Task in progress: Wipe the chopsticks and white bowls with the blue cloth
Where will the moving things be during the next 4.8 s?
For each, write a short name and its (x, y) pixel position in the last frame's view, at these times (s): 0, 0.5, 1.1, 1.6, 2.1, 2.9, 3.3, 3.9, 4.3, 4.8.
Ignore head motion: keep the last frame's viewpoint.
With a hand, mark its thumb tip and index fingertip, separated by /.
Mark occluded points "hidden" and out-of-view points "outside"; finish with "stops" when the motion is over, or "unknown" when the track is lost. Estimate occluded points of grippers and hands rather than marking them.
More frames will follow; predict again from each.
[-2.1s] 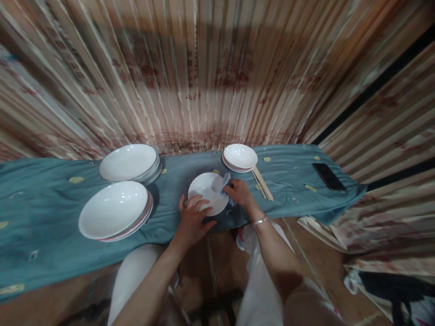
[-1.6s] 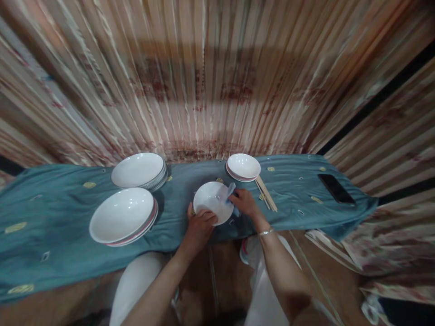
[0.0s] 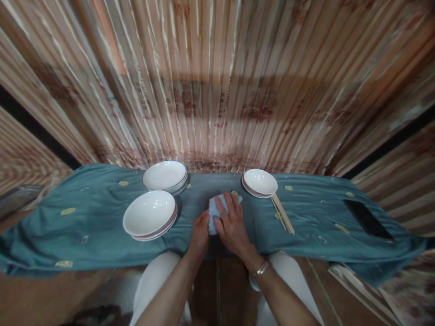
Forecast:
white bowl with red flowers: (219, 214) (220, 211) (212, 207) (209, 202) (212, 204) (212, 204) (215, 205) (218, 204) (222, 208) (224, 208)
light blue cloth: (216, 209) (236, 208) (225, 206) (214, 214) (219, 213) (221, 216) (223, 211) (230, 209) (230, 199) (236, 215)
left hand: (213, 212)/(215, 211) (211, 208)/(214, 209) (202, 201)/(210, 200) (198, 202)/(205, 197) (202, 202)/(209, 199) (201, 201)/(208, 200) (205, 202)/(211, 201) (210, 201)/(215, 202) (217, 206)/(219, 206) (218, 208)/(220, 208)
right hand: (217, 217)/(215, 199) (235, 202)/(230, 191) (227, 210)/(229, 200) (210, 227)/(221, 208) (219, 217)/(224, 199) (224, 218)/(222, 203) (224, 214)/(227, 198) (232, 214)/(231, 197) (219, 211)/(214, 195) (239, 192)/(228, 188)

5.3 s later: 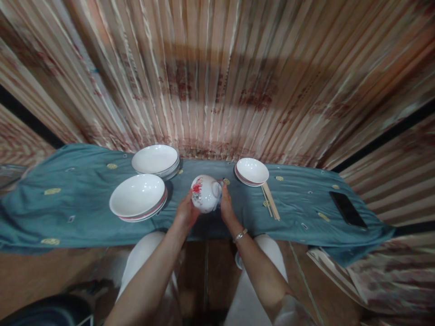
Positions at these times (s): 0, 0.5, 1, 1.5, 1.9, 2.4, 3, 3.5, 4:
white bowl with red flowers: (205, 194) (202, 189) (205, 187) (199, 187) (198, 190) (202, 194) (210, 195) (208, 198) (209, 199)
light blue cloth: (219, 205) (210, 195) (225, 189) (217, 192) (205, 194) (213, 202) (223, 199) (224, 184) (208, 189)
left hand: (194, 187)/(201, 184) (193, 186)/(200, 180) (204, 191)/(210, 187) (196, 191)/(199, 183) (191, 190)/(195, 185) (190, 190)/(195, 186) (203, 192)/(205, 194) (205, 194)/(207, 193) (207, 195)/(210, 193)
right hand: (224, 186)/(219, 179) (204, 203)/(213, 185) (205, 191)/(201, 180) (196, 204)/(192, 188) (200, 206)/(199, 189) (217, 196)/(218, 186) (226, 179)/(215, 178) (207, 195)/(200, 182) (210, 193)/(207, 181)

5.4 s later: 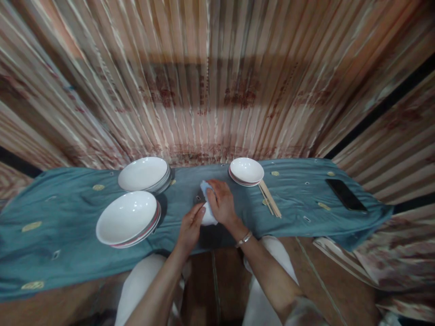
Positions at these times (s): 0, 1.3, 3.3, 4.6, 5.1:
white bowl with red flowers: (209, 211) (206, 206) hidden (205, 198) (192, 198)
light blue cloth: (206, 189) (213, 192) (219, 199) (218, 215) (210, 233)
right hand: (209, 190)/(204, 183) (211, 183)/(205, 183) (221, 190)/(215, 181) (223, 194)/(207, 196) (205, 218)/(201, 210)

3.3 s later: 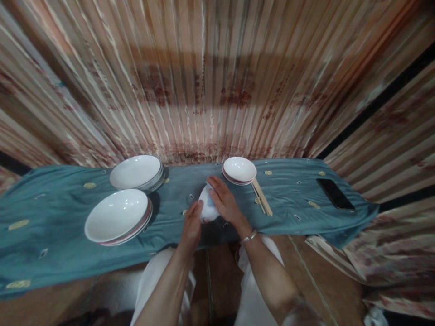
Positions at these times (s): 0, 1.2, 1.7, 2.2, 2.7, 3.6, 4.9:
white bowl with red flowers: hidden (197, 197) (184, 196) (198, 200) (195, 200) (191, 199) (197, 197)
light blue cloth: (211, 197) (210, 213) (201, 230) (208, 194) (210, 192) (210, 202) (207, 207)
right hand: (212, 189)/(207, 179) (214, 192)/(200, 194) (196, 216)/(192, 208) (207, 206)/(212, 184) (208, 207)/(205, 191) (208, 209)/(202, 197) (204, 200)/(205, 199)

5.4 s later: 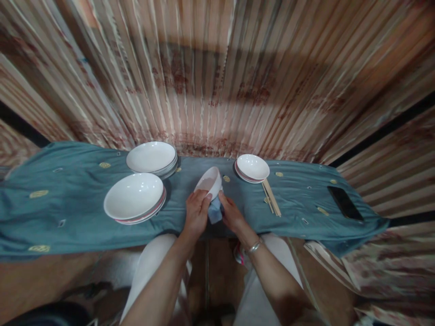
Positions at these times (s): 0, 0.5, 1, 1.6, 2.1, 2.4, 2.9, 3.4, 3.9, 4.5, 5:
white bowl with red flowers: (209, 184) (207, 184) (211, 190) (215, 192) (217, 189) (226, 180) (258, 162) (256, 164) stops
light blue cloth: (215, 211) (221, 209) (226, 212) (231, 218) (232, 217) (238, 210) (257, 191) (257, 186) (256, 186) (242, 194) (226, 204)
left hand: (212, 194)/(214, 199) (213, 198)/(218, 200) (217, 201)/(220, 204) (223, 207)/(227, 210) (225, 207)/(227, 206) (229, 205)/(227, 186) (248, 188)/(246, 170) (246, 183)/(244, 170) (244, 184)/(245, 170) (246, 187)/(246, 169) (214, 192)/(211, 175)
right hand: (219, 191)/(209, 199) (221, 191)/(218, 202) (228, 189)/(221, 188) (227, 200)/(223, 197) (230, 198)/(225, 193) (239, 191)/(235, 183) (266, 175)/(264, 168) (264, 171)/(264, 166) (262, 172)/(262, 168) (265, 174)/(272, 170) (223, 190)/(222, 183)

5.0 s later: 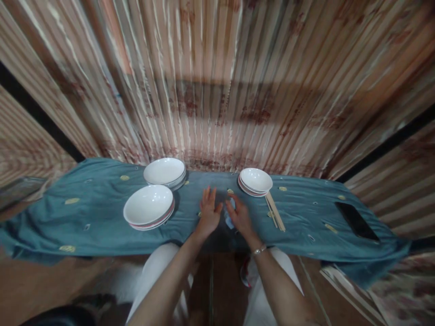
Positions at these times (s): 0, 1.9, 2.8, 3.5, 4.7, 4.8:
light blue cloth: (230, 216) (181, 219) (211, 208) (216, 211) (215, 197) (217, 200)
white bowl: (148, 205) (151, 202) (207, 205) stops
left hand: (218, 203)/(216, 188) (137, 217)/(122, 202) (199, 200)/(199, 194) (200, 198)/(203, 193) stops
right hand: (226, 202)/(226, 195) (177, 204)/(176, 193) (214, 205)/(214, 192) (215, 217)/(211, 217) (216, 207)/(212, 195) (217, 209)/(213, 199)

